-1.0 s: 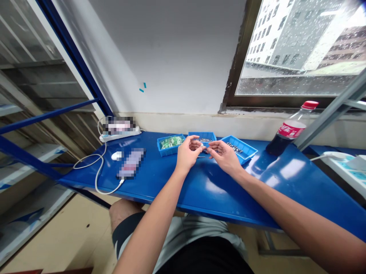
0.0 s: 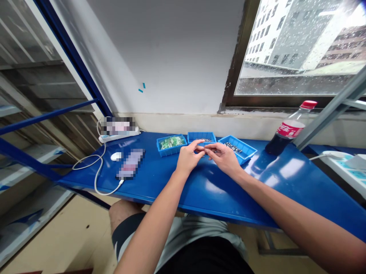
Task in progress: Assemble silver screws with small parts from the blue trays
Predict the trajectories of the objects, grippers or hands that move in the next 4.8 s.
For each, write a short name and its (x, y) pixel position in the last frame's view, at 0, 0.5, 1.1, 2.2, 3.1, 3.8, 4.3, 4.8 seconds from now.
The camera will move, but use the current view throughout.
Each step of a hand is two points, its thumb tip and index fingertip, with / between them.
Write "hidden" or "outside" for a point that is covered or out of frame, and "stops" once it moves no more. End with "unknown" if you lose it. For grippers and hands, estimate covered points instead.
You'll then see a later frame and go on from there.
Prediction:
left hand: (204, 152)/(206, 141) (209, 160)/(211, 155) (204, 157)/(208, 154) (206, 156)/(207, 151) (205, 155)/(208, 153) (205, 152)/(208, 153) (206, 153)/(210, 151) (204, 154)/(208, 150)
right hand: (206, 151)/(205, 149) (224, 143)/(220, 142) (215, 156)/(208, 157) (211, 154)/(206, 150) (207, 152)/(207, 152) (209, 153)/(206, 151) (210, 154)/(207, 152) (207, 153)/(208, 151)

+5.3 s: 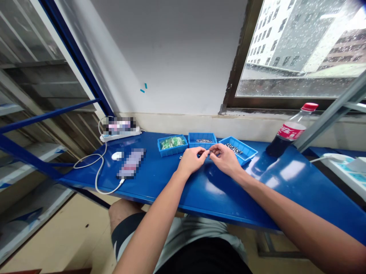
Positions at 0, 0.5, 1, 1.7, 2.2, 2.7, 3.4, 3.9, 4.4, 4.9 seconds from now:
left hand: (209, 152)/(210, 154) (208, 153)/(211, 151) (205, 155)/(209, 151) (208, 151)/(204, 147) (206, 148)/(197, 148) (207, 149)/(197, 147) (207, 150)/(209, 142) (216, 170)/(219, 168) (209, 160)/(212, 159) (206, 153)/(209, 148)
right hand: (212, 154)/(210, 152) (210, 155)/(208, 153) (208, 154)/(209, 152) (208, 152)/(211, 148) (208, 150)/(210, 145) (209, 150)/(209, 146) (211, 152)/(208, 148) (226, 143)/(227, 142) (214, 150)/(210, 149) (211, 154)/(207, 153)

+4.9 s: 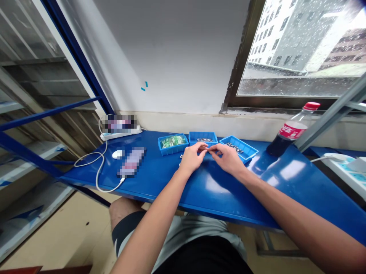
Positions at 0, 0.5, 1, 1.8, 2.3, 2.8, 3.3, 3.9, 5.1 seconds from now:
left hand: (206, 152)/(209, 147) (207, 149)/(209, 145) (210, 149)/(210, 144) (208, 156)/(210, 143) (208, 148)/(203, 138) (211, 150)/(208, 150) (212, 149)/(207, 151) (212, 149)/(209, 150) (205, 151)/(206, 151)
right hand: (211, 153)/(208, 152) (209, 151)/(209, 150) (212, 152)/(211, 146) (209, 152)/(210, 154) (206, 152)/(205, 155) (207, 153)/(207, 153) (207, 154)/(206, 155) (209, 152)/(208, 153) (210, 144)/(210, 147)

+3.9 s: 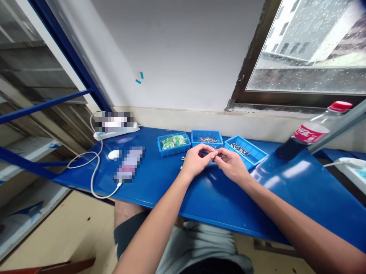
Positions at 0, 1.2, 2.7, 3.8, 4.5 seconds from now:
left hand: (218, 154)/(213, 154) (209, 154)/(210, 154) (203, 154)/(210, 151) (210, 153)/(209, 147) (211, 152)/(212, 151)
right hand: (213, 156)/(212, 157) (216, 147)/(214, 150) (210, 161)/(206, 166) (212, 154)/(212, 149) (214, 154)/(213, 151)

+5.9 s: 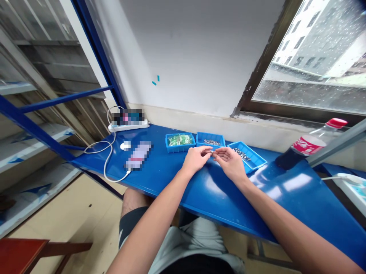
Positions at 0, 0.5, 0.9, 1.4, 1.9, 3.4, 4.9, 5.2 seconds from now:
left hand: (211, 155)/(214, 148) (211, 153)/(213, 144) (211, 150)/(214, 147) (214, 151)/(220, 150) (212, 154)/(215, 151) (209, 154)/(212, 153) (216, 154)/(217, 155) (213, 155)/(216, 154)
right hand: (214, 155)/(217, 152) (213, 153)/(216, 152) (214, 154)/(214, 152) (214, 153)/(212, 155) (225, 146)/(223, 148) (216, 159)/(208, 156) (214, 156)/(215, 154) (214, 157)/(213, 154)

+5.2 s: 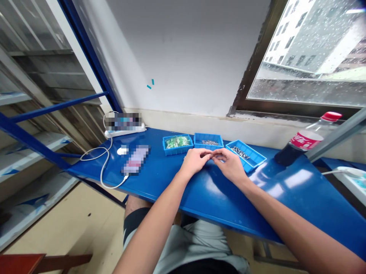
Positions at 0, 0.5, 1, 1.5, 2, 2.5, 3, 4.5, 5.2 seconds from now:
left hand: (212, 156)/(215, 155) (209, 158)/(214, 150) (215, 155)/(215, 158) (209, 157)/(212, 150) (209, 154)/(209, 144) (211, 152)/(205, 143) (211, 151)/(203, 144) (214, 165)/(213, 157) (204, 159)/(208, 158)
right hand: (213, 158)/(212, 155) (211, 157)/(213, 156) (213, 157)/(214, 154) (212, 155)/(214, 154) (213, 156)/(215, 152) (213, 153)/(214, 152) (214, 154)/(214, 153) (233, 148)/(230, 147) (214, 161)/(206, 159)

